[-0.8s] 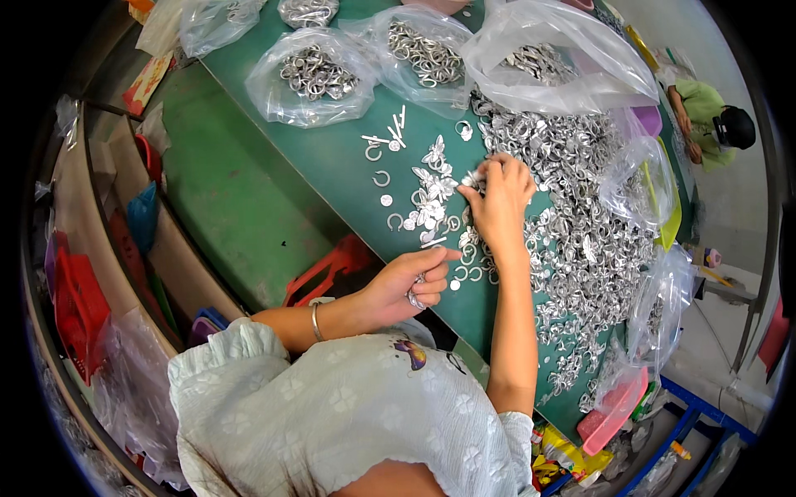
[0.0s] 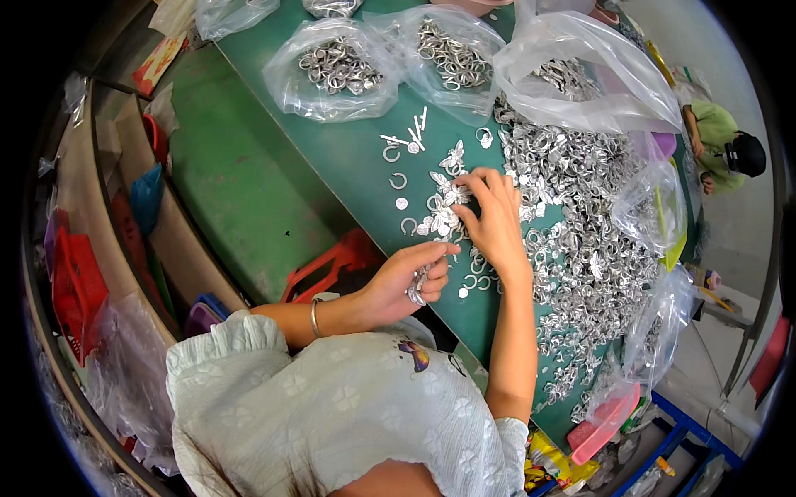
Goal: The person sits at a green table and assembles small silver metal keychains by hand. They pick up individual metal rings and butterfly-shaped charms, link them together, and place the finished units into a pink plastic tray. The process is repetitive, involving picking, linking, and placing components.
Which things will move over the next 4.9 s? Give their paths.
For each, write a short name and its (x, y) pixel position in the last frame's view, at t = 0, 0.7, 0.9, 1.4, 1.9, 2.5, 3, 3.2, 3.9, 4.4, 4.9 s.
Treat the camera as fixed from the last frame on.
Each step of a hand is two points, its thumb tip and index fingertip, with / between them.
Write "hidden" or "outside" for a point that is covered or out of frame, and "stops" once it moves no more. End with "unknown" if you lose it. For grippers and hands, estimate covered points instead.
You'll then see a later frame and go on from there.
bunch of silver metal charms: (417, 285) (408, 288) (405, 287) (400, 272) (409, 264) (417, 265) (424, 277) (423, 305) (434, 343) (396, 339) (445, 345)
silver butterfly charm: hidden hidden hidden (417, 240) (451, 199) hidden hidden hidden hidden hidden hidden
left hand: (436, 245)/(458, 249) (424, 252)/(436, 273) (419, 249)/(431, 272) (405, 230)/(425, 228) (412, 224)/(429, 215) (429, 231)/(446, 222) (448, 263)/(460, 237) (451, 300)/(466, 260) (466, 328)/(468, 330) (429, 322)/(431, 325) (474, 330)/(474, 334)
right hand: (460, 211)/(468, 189) (442, 229)/(451, 217) (458, 225)/(466, 216) (445, 232)/(447, 228) (455, 201)/(452, 203) (472, 159)/(484, 146) (451, 368)/(459, 348) (423, 381)/(450, 367) (433, 411)/(437, 415) (412, 400)/(423, 407) (432, 387)/(436, 397)

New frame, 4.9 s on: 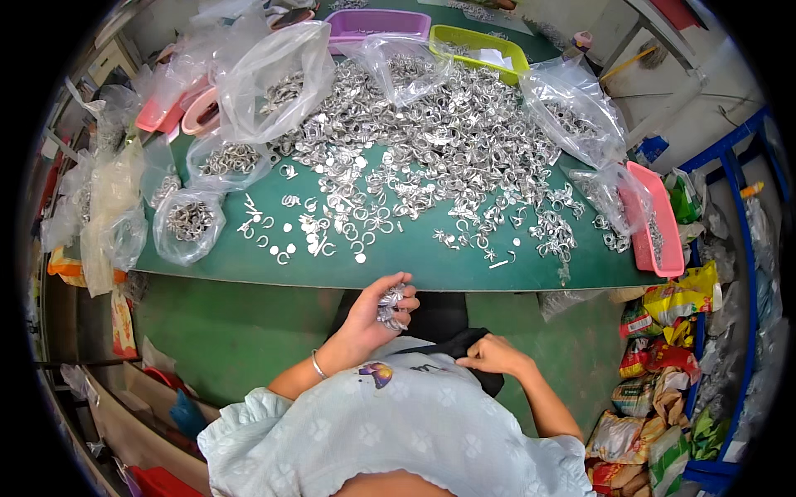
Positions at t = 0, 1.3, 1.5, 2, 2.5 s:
bunch of silver metal charms: (392, 307) (409, 283) (413, 283) (412, 274) (405, 263)
silver butterfly charm: hidden hidden hidden (445, 189) (426, 230)
left hand: (398, 275)/(405, 279) (416, 251)/(421, 246) (418, 251)/(427, 243) (410, 239)/(425, 234) (405, 230)/(415, 223)
right hand: (460, 357)/(478, 362) (489, 212)/(490, 201) (498, 210)/(495, 197) (446, 204)/(445, 192) (437, 223)/(439, 223)

